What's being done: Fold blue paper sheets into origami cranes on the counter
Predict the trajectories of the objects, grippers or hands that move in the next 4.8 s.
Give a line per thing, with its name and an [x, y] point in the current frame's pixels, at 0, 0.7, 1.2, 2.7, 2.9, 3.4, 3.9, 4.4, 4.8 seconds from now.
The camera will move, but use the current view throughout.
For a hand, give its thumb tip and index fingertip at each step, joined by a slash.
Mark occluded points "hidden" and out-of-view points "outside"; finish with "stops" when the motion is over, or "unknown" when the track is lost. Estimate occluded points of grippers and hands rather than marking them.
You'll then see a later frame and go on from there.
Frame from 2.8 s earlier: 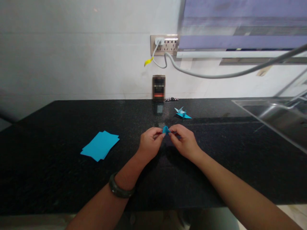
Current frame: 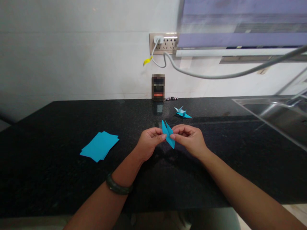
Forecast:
partly folded blue paper crane: [168, 134] [168, 134] [167, 137] [165, 135] [165, 135] [163, 136] stops
left hand: [167, 136]/[166, 134] [167, 134]/[165, 128] [169, 136]/[163, 138] [167, 135]/[163, 132] [167, 134]/[166, 132] [165, 131]/[166, 133] [164, 130]/[165, 131] [165, 131]/[165, 136] [165, 131]/[164, 136]
right hand: [171, 137]/[174, 135] [170, 135]/[172, 127] [167, 136]/[170, 138] [166, 139]/[169, 136] [168, 138]/[166, 136] [166, 139]/[160, 134] [164, 140]/[159, 133] [169, 134]/[165, 132] [167, 134]/[169, 138]

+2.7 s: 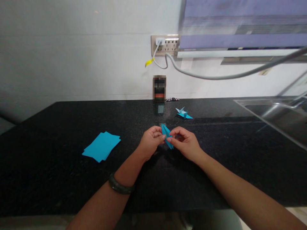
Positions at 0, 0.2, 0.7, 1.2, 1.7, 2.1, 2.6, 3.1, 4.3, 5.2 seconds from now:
partly folded blue paper crane: [167, 136] [167, 136] [165, 137] [163, 137] [164, 139] [163, 139] [163, 138] [162, 137] [163, 138] [167, 146]
left hand: [169, 136]/[165, 133] [168, 135]/[167, 133] [166, 132]/[168, 134] [166, 131]/[167, 132] [166, 132]/[167, 137] [166, 131]/[166, 137] [167, 131]/[165, 137] [166, 130]/[164, 136] [170, 135]/[166, 137] [176, 142]/[169, 144]
right hand: [168, 139]/[170, 137] [170, 138]/[168, 137] [167, 139]/[162, 135] [166, 141]/[161, 133] [170, 135]/[166, 132] [168, 135]/[170, 139] [166, 139]/[168, 143] [164, 138]/[167, 141] [168, 137]/[168, 137] [168, 134]/[168, 136]

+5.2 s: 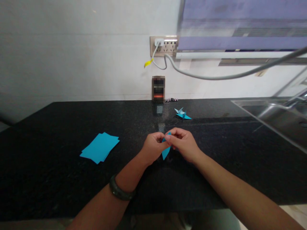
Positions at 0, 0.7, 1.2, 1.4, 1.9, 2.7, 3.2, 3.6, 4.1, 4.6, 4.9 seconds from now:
partly folded blue paper crane: [166, 147] [170, 135] [170, 135] [165, 132] [163, 125] [167, 135] [168, 136] [167, 137] [169, 136] [167, 134] [168, 133]
left hand: [175, 142]/[168, 144] [173, 138]/[173, 142] [171, 136]/[172, 141] [162, 128]/[158, 133] [161, 127]/[161, 128] [168, 138]/[167, 139] [172, 141]/[169, 140] [169, 139]/[169, 141] [168, 138]/[171, 141] [169, 134]/[168, 136] [169, 134]/[168, 137]
right hand: [167, 135]/[168, 136] [169, 133]/[171, 138] [172, 129]/[176, 138] [171, 131]/[175, 137] [165, 136]/[166, 140] [169, 135]/[168, 131] [168, 136]/[168, 138] [169, 141]/[164, 138] [170, 139]/[169, 140] [169, 133]/[168, 132] [168, 134]/[171, 137]

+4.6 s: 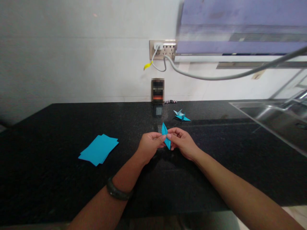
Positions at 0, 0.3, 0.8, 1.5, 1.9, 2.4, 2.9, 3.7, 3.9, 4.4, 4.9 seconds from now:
partly folded blue paper crane: [166, 136] [166, 135] [166, 136] [164, 132] [166, 136] [168, 143] [166, 143] [164, 137] [163, 137] [164, 137] [167, 133]
left hand: [168, 136]/[167, 138] [168, 136]/[167, 139] [168, 138]/[166, 141] [166, 134]/[167, 136] [168, 137]/[164, 136] [165, 133]/[166, 137] [168, 136]/[165, 139] [163, 131]/[165, 137] [163, 131]/[166, 138] [163, 131]/[165, 137] [164, 135]/[167, 136]
right hand: [168, 135]/[167, 134] [167, 136]/[170, 139] [167, 135]/[169, 140] [167, 136]/[168, 133] [167, 137]/[168, 136] [170, 138]/[171, 138] [166, 138]/[167, 138] [172, 130]/[168, 135] [168, 134]/[167, 136] stops

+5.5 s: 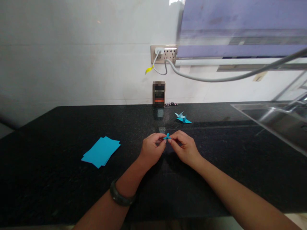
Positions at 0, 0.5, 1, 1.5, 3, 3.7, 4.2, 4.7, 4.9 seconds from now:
left hand: [166, 141]/[168, 138] [166, 140]/[167, 139] [166, 142]/[166, 130] [164, 142]/[166, 140] [167, 139]/[163, 143] [171, 144]/[169, 147] stops
right hand: [171, 140]/[169, 143] [170, 140]/[167, 138] [170, 140]/[165, 136] [171, 140]/[168, 139] [165, 140]/[171, 147] [167, 141]/[168, 140] [170, 139]/[172, 138] stops

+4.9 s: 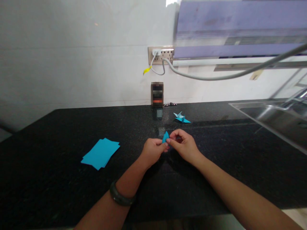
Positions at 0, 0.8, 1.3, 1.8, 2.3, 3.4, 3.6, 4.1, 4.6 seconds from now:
left hand: [169, 143]/[170, 148] [170, 146]/[169, 150] [168, 143]/[169, 145] [168, 139]/[170, 145] [168, 138]/[171, 144] [166, 141]/[167, 144] [166, 140]/[166, 146] [165, 138]/[166, 145] [169, 139]/[170, 135]
right hand: [168, 140]/[171, 139] [169, 139]/[170, 139] [170, 145]/[166, 147] [169, 145]/[165, 147] [168, 140]/[168, 141] [169, 140]/[169, 143] [169, 140]/[169, 144] [167, 139]/[170, 144] [169, 139]/[170, 141]

